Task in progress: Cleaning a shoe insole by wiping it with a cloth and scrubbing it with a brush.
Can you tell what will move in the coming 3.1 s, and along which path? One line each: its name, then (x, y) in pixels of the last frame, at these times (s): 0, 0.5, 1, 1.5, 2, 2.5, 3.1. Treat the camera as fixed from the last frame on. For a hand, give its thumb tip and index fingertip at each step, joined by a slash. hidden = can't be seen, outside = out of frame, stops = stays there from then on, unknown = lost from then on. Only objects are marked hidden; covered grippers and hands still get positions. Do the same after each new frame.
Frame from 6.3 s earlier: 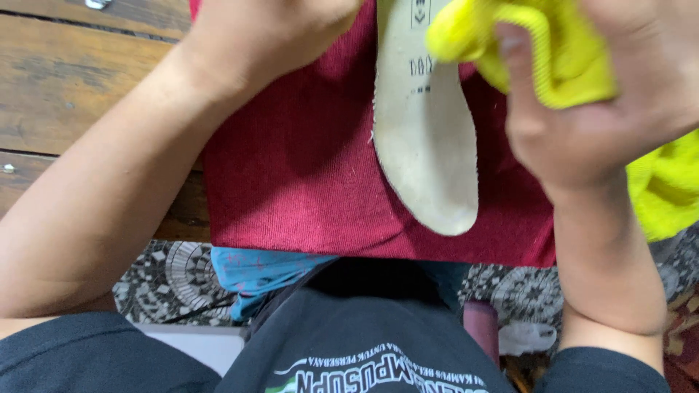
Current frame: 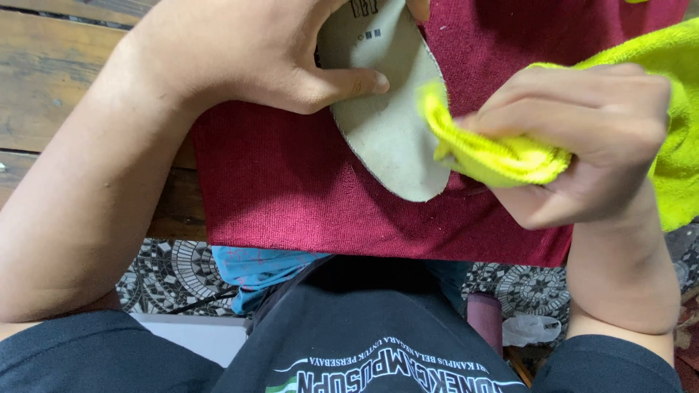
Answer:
beige shoe insole: hidden hidden (351, 97) (338, 103) (333, 91) (320, 95) (321, 94)
yellow microfiber cloth: (546, 153) (615, 115) (622, 107) (629, 99) (617, 100) (611, 100) (601, 101)
right hand: (452, 125)/(466, 120) (474, 207)/(454, 205) unknown

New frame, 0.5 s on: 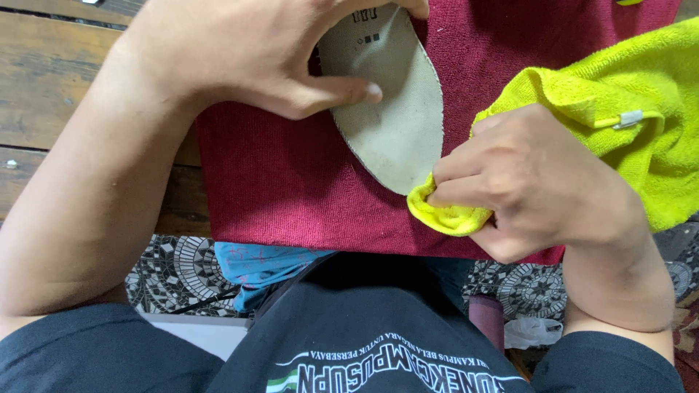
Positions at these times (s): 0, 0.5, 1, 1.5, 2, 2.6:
beige shoe insole: hidden (352, 98) (339, 103) (335, 92) (322, 96) (323, 95)
yellow microfiber cloth: (606, 115) (614, 107) (621, 100) (609, 101) (604, 102) (594, 102)

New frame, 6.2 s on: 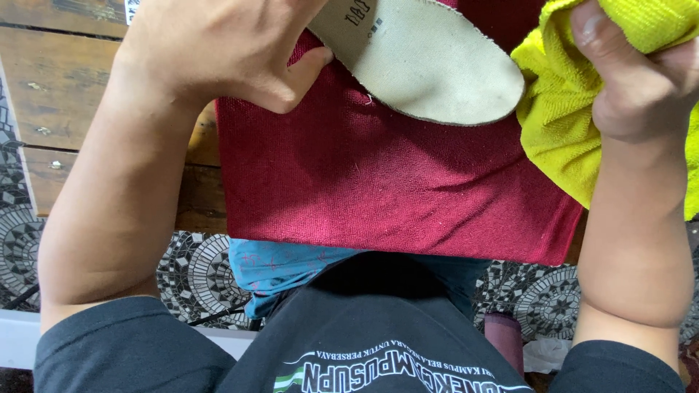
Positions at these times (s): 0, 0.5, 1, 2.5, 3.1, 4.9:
beige shoe insole: hidden hidden (411, 114) (383, 138) (393, 110) (415, 102)
yellow microfiber cloth: hidden hidden (591, 90) (607, 103) (599, 94) outside

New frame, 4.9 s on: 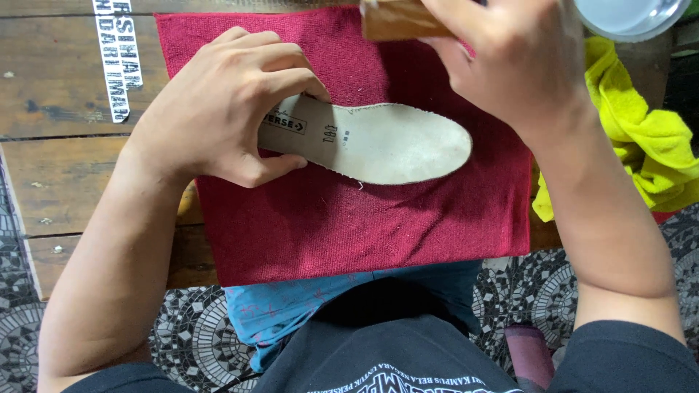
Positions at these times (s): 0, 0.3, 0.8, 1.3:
wooden scrub brush: hidden (428, 44) (464, 8) (426, 44)

